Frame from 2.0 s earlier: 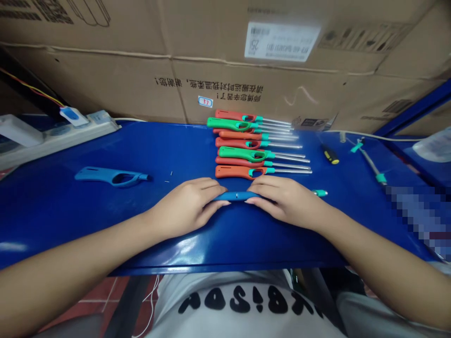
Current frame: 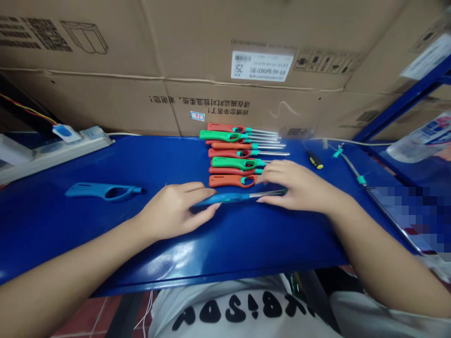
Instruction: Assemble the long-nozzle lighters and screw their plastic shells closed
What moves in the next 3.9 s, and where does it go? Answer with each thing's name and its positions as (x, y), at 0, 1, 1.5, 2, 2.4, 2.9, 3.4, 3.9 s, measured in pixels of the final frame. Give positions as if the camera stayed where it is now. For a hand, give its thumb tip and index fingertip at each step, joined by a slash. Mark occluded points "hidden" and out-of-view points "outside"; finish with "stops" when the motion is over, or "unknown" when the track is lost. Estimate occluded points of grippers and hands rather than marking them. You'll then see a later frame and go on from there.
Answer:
blue long-nozzle lighter with teal trigger: (231, 197) (231, 197) (230, 207) (239, 204) (244, 208) (247, 208) (253, 213) (247, 216)
black and yellow screwdriver: (313, 159) (313, 159) (313, 159) (313, 159) (313, 159) (315, 148) (312, 123) (187, 180)
left hand: (216, 206)/(219, 199) (220, 205)/(222, 205) (222, 213)/(221, 215) (225, 213)/(233, 197) (223, 214)/(236, 200) (223, 217)/(231, 200) (218, 225)/(229, 211) (224, 226)/(231, 213)
right hand: (260, 201)/(257, 188) (247, 203)/(245, 198) (247, 210)/(244, 211) (254, 203)/(257, 201) (260, 208)/(269, 205) (308, 156)/(312, 145) (330, 119)/(319, 120) (191, 179)/(188, 176)

